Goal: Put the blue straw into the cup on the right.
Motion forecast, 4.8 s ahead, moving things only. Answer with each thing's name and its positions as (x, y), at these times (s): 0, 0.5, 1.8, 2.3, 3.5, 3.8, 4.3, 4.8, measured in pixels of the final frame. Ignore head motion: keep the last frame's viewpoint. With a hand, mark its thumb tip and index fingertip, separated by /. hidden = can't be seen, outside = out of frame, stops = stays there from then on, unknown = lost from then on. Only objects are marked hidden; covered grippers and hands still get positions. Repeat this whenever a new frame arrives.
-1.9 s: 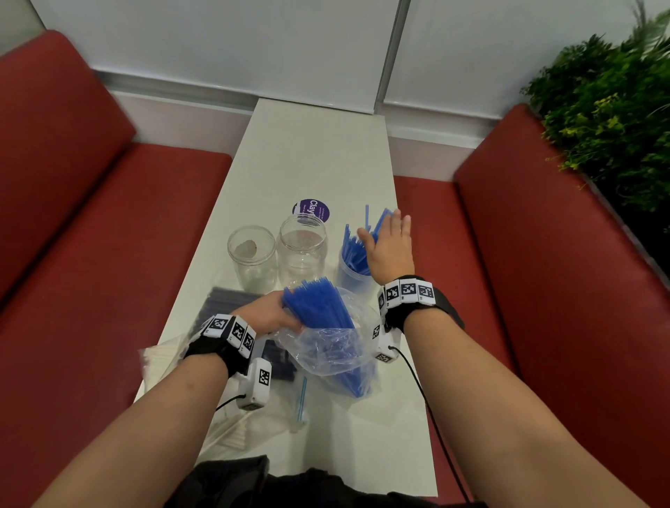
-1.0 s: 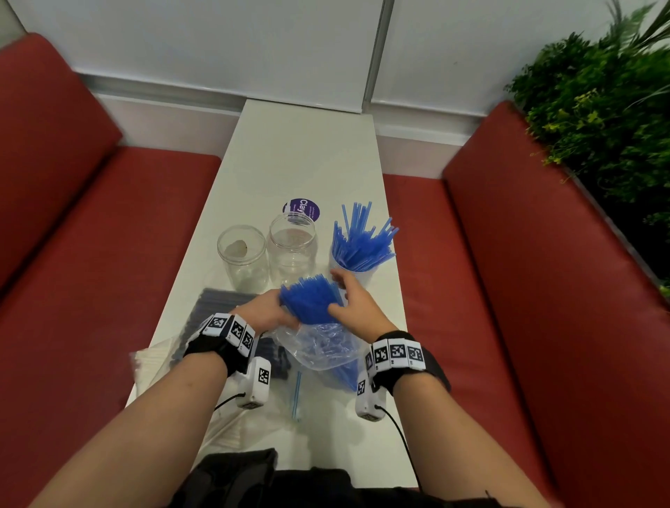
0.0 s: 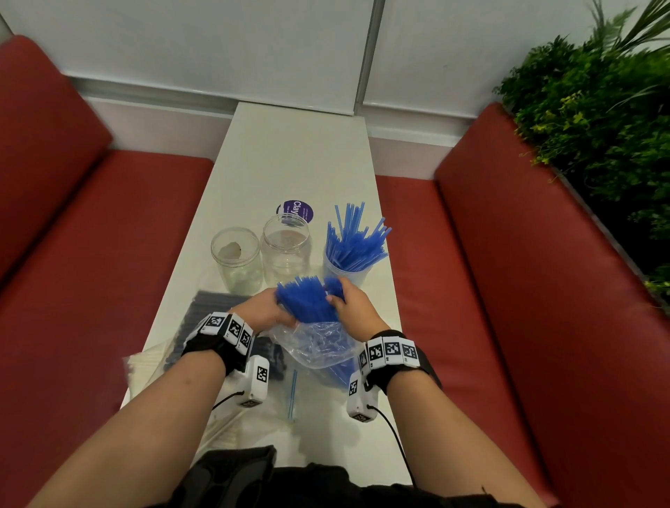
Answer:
bunch of blue straws: (335, 299) (355, 271) (361, 217) hidden hidden hidden hidden hidden
right hand: (329, 294)/(326, 281) (336, 226)/(350, 240) (355, 174)/(366, 191) (354, 187)/(352, 180) (342, 230)/(340, 220) (325, 290)/(324, 262) (325, 312)/(328, 283) (326, 290)/(328, 284)

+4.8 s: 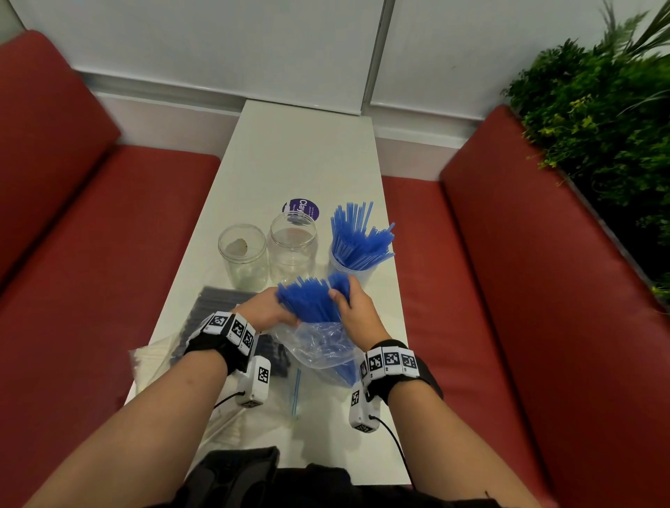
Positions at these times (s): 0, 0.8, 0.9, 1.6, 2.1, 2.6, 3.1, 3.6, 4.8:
bunch of blue straws: (341, 299) (410, 161) (432, 128) (366, 220) hidden hidden hidden hidden hidden
right hand: (332, 288)/(335, 282) (409, 103)/(412, 130) (439, 70)/(442, 95) (355, 189)/(364, 198) (349, 197)/(348, 192) (326, 219)/(339, 189) (323, 228)/(342, 202) (332, 207)/(351, 192) (328, 316)/(326, 292)

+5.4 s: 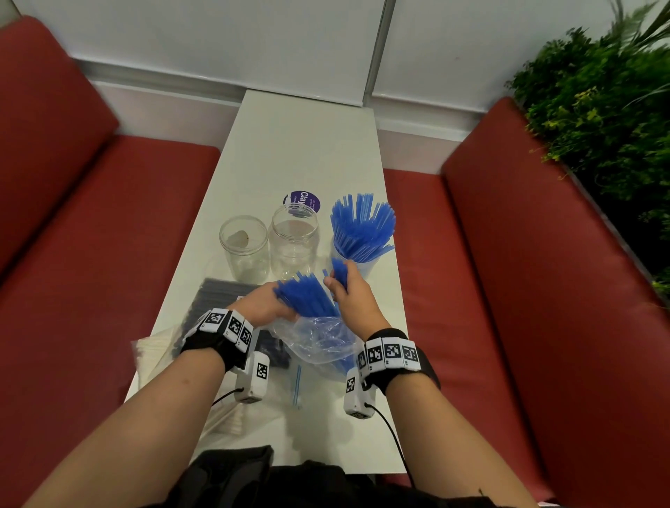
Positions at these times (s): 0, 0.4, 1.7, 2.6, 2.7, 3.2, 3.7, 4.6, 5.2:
bunch of blue straws: (342, 293) (354, 282) hidden hidden hidden hidden hidden hidden hidden
left hand: (296, 322)/(304, 303) (299, 323)/(308, 302) (295, 321)/(303, 305) (291, 319)/(299, 306) (290, 320)/(296, 307) (293, 317)/(301, 303) (294, 319)/(301, 305) (299, 320)/(306, 305) (311, 314)/(314, 281)
right hand: (326, 276)/(329, 268) (330, 237)/(343, 250) (370, 155)/(370, 141) (334, 210)/(352, 191) (343, 202)/(351, 204) (345, 201)/(358, 183) (359, 239)/(345, 197) (313, 309)/(337, 267) (332, 279)/(335, 273)

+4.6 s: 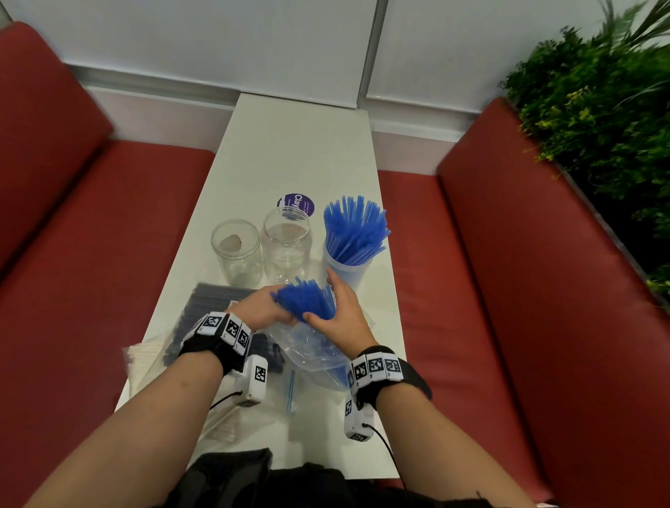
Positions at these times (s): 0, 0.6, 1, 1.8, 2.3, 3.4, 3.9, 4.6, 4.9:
bunch of blue straws: hidden (336, 297) (337, 292) (343, 288) (353, 264) (379, 170) (360, 218) hidden hidden
left hand: (291, 324)/(298, 308) (302, 318)/(306, 285) (304, 314)/(298, 285) (301, 310)/(297, 286) (300, 313)/(299, 290) (300, 307)/(298, 290) (300, 308)/(299, 292) stops
right hand: (304, 313)/(329, 270) (324, 282)/(327, 276) (320, 278)/(325, 273) (332, 263)/(333, 263) (338, 212)/(349, 225) (374, 111)/(386, 129) (369, 159)/(369, 145) (355, 185)/(349, 185) (329, 175)/(351, 148)

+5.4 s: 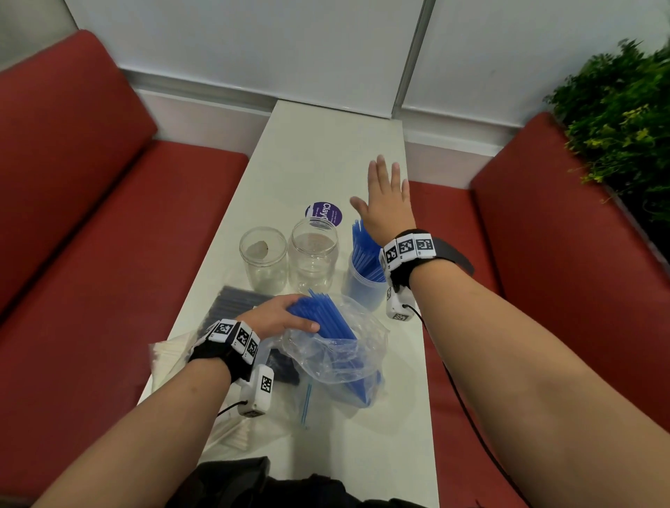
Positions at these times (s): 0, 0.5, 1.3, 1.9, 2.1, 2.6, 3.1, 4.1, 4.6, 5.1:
bunch of blue straws: hidden hidden hidden hidden hidden (353, 314) (363, 314) (404, 237) hidden hidden
right hand: (355, 196)/(375, 165) (367, 224)/(393, 206) (392, 225)/(418, 213) (352, 295)/(351, 274) (332, 332)/(338, 299) (342, 301)/(345, 298) (340, 281)/(357, 292) (399, 193)/(410, 214) (400, 201)/(406, 183) (360, 232)/(381, 213)

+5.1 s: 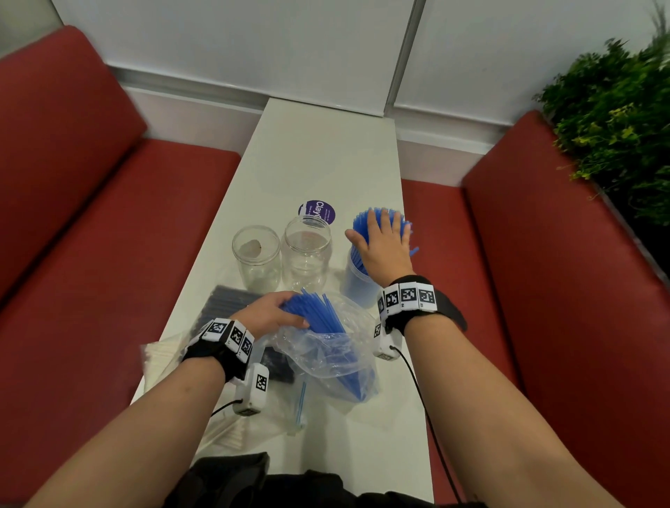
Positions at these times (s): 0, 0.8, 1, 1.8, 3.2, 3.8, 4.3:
bunch of blue straws: hidden hidden hidden (339, 314) (363, 294) (430, 171) (432, 183)
left hand: (309, 325)/(312, 308) (312, 321)/(318, 304) (310, 323)/(316, 306) (310, 327)/(316, 294) (313, 322)/(318, 294) (307, 319)/(314, 291) (306, 316)/(312, 290)
right hand: (352, 229)/(373, 211) (363, 241)/(349, 236) (335, 317)/(334, 299) (327, 317)/(330, 305) (347, 258)/(347, 264) (429, 123)/(434, 157) (425, 140)/(434, 167)

